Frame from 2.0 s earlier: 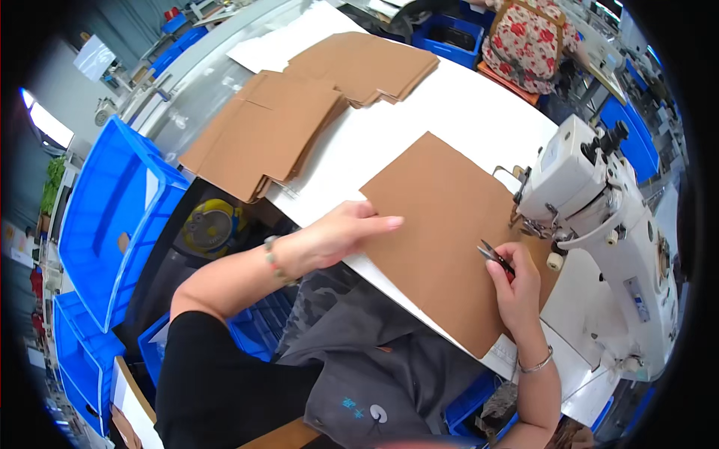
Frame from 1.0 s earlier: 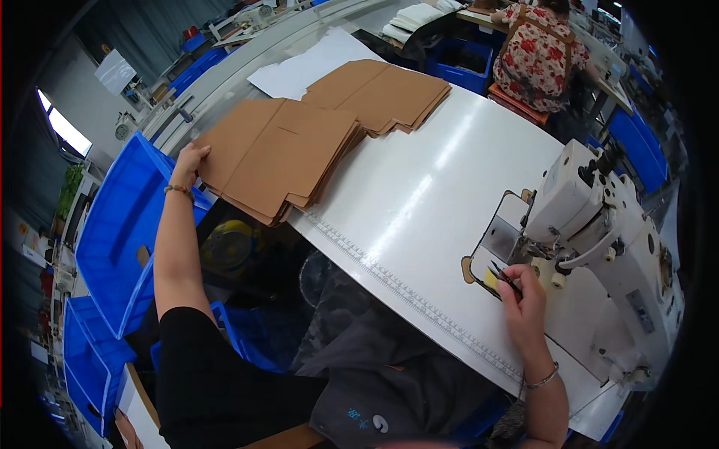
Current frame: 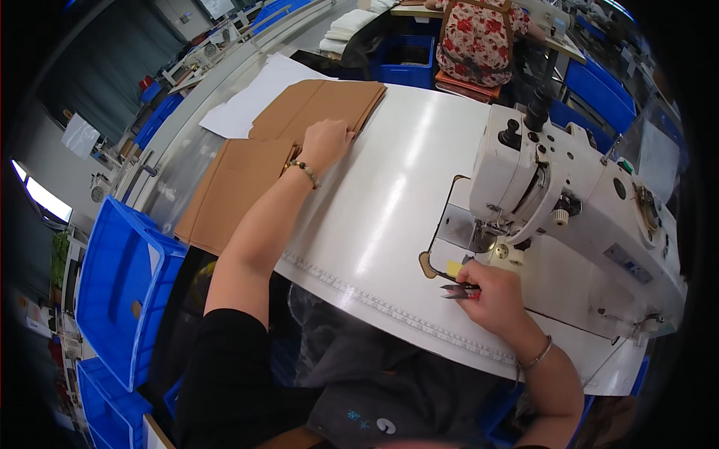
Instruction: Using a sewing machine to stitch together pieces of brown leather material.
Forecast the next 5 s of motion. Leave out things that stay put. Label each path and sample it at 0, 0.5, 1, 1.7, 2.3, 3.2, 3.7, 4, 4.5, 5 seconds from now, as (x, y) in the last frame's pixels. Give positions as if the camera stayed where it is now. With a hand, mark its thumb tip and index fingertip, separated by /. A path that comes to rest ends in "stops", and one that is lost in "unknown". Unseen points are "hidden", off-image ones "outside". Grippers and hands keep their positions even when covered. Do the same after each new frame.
thread snips with red handle: (463, 292) (446, 300) (449, 314) (496, 278) (496, 265) (493, 281) (520, 297) hidden hidden hidden
brown leather panel: (315, 109) (315, 74) (443, 210) (464, 255) (459, 246) (461, 232) (456, 234) (460, 226) stops
left hand: (345, 133)/(342, 139) (304, 85)/(302, 89) (432, 306)/(439, 283) (441, 267)/(442, 227) (458, 232)/(451, 232) (458, 241)/(464, 218) (451, 299)/(464, 242) (462, 299)/(473, 242) stops
right hand: (453, 292)/(464, 283) (445, 298)/(456, 293) (463, 292)/(465, 290) (481, 288)/(506, 267) (479, 280)/(511, 271) (484, 287)/(492, 243) (516, 299)/(518, 269) unknown

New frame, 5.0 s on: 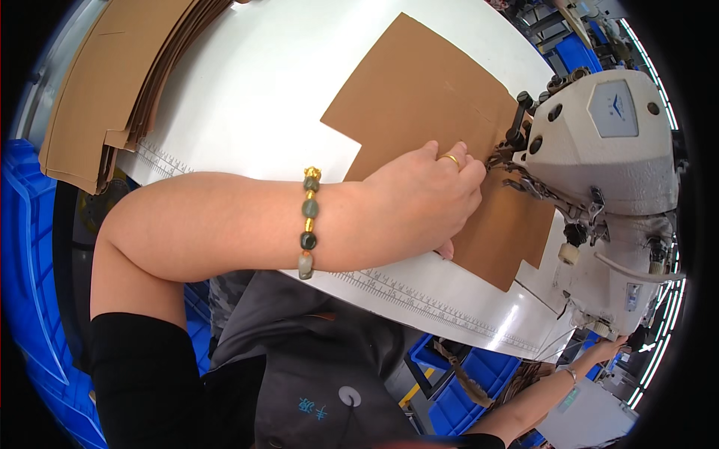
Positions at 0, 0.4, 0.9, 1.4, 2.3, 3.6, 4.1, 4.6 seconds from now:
thread snips with red handle: hidden hidden hidden hidden (472, 228) (464, 240) stops
left hand: (439, 245)/(463, 175) (437, 243)/(462, 174) (436, 243)/(460, 176) (430, 240)/(456, 172) (425, 243)/(462, 169) (427, 235)/(463, 167) (434, 231)/(466, 162) (436, 227)/(467, 157)
right hand: (624, 338)/(622, 329) (624, 338)/(621, 330) (625, 335)/(619, 328) (622, 342)/(618, 333) (489, 227)/(485, 179) (477, 226)/(470, 198) stops

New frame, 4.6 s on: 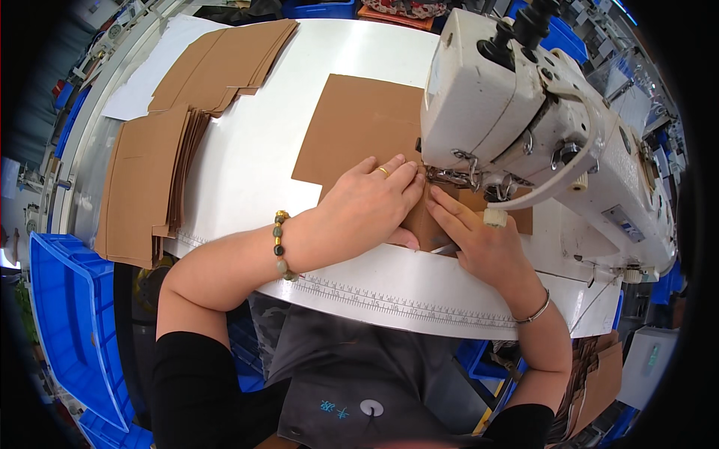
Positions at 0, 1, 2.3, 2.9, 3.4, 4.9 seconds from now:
thread snips with red handle: (446, 246) (438, 241) (431, 231) (457, 225) (454, 222) (451, 215)
brown leather panel: (409, 168) (389, 228) (382, 227) (404, 215) (394, 216) (148, 170)
left hand: (411, 242)/(417, 175) (368, 283)/(377, 238) (300, 314)/(292, 303) (238, 272)/(230, 274) (236, 295)/(247, 302) (89, 211)/(81, 216)
right hand: (458, 230)/(436, 206) (439, 252)/(445, 234) (430, 237)/(434, 231) (453, 229)/(454, 224) (448, 229)/(452, 218) (441, 222)/(446, 211)

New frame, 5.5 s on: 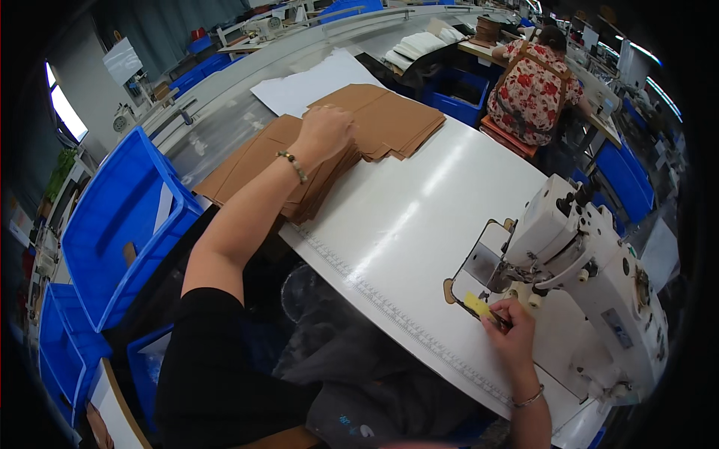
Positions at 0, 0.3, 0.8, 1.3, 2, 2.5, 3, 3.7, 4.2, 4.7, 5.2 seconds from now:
thread snips with red handle: (497, 320) (496, 323) (495, 333) (469, 341) (472, 327) (534, 356) hidden hidden hidden hidden (501, 326)
brown leather panel: (382, 118) (379, 114) (407, 111) (423, 249) (426, 255) (477, 277) (477, 269) (477, 264) (479, 266) stops
left hand: (350, 128)/(346, 124) (369, 142)/(369, 143) (401, 141)/(394, 138) (416, 330)/(421, 317) (403, 318)/(427, 270) (439, 320)/(463, 275) (459, 318)/(480, 274) (466, 316)/(486, 274) unknown
right hand: (484, 319)/(495, 311) (480, 321)/(494, 315) (482, 320)/(490, 319) (479, 330)/(476, 309) (491, 325)/(484, 305) (530, 360)/(537, 351) unknown

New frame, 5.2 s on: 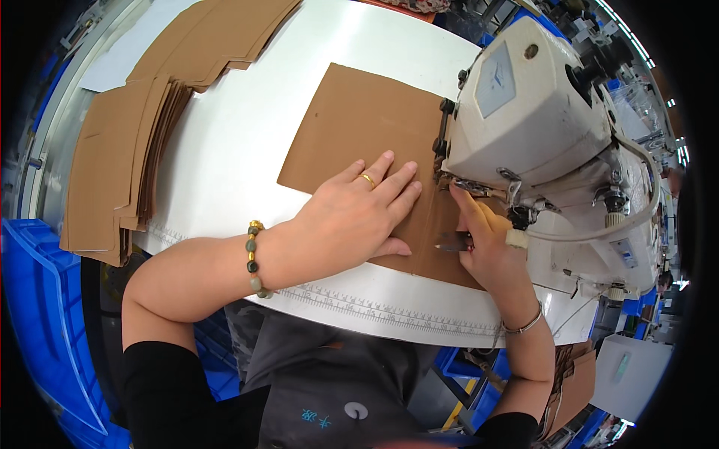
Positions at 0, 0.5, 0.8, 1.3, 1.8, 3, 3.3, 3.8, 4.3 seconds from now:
thread snips with red handle: (456, 242) (454, 239) (455, 236) (455, 232) (451, 236) (462, 235) (493, 248) (449, 233) (436, 232)
brown leather panel: (407, 180) (403, 180) (402, 182) (400, 181) (401, 176) (406, 167) (408, 166) (359, 232) (345, 232)
right hand: (473, 240)/(452, 185) (457, 238)/(447, 199) (453, 231)/(453, 203) (458, 236)/(453, 201) (454, 235)/(449, 201) (463, 229)/(447, 205) (478, 228)/(463, 222) (448, 240)/(465, 231) (436, 245)/(444, 223)

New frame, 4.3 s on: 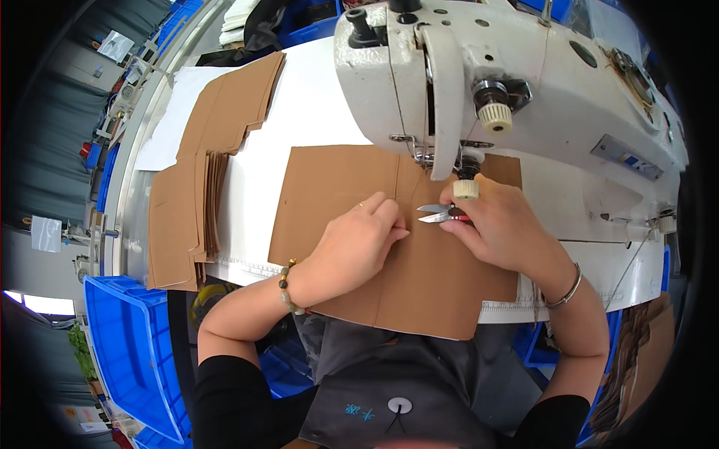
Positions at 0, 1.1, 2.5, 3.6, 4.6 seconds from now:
thread snips with red handle: (445, 213) (425, 225) (442, 212) (444, 210) (455, 240)
brown leather panel: (393, 238) (389, 233) (364, 236) (175, 222) (175, 222)
brown leather panel: (230, 107) (230, 107) (230, 107) (230, 107) (212, 74)
left hand: (401, 235)/(393, 226) (356, 263)/(352, 250) (299, 290)/(319, 277) (140, 247)/(126, 247) (202, 101)/(203, 101)
right hand: (448, 225)/(451, 202) (429, 236)/(434, 226) (437, 220)/(444, 211) (438, 222)/(442, 208) (435, 235)/(443, 218)

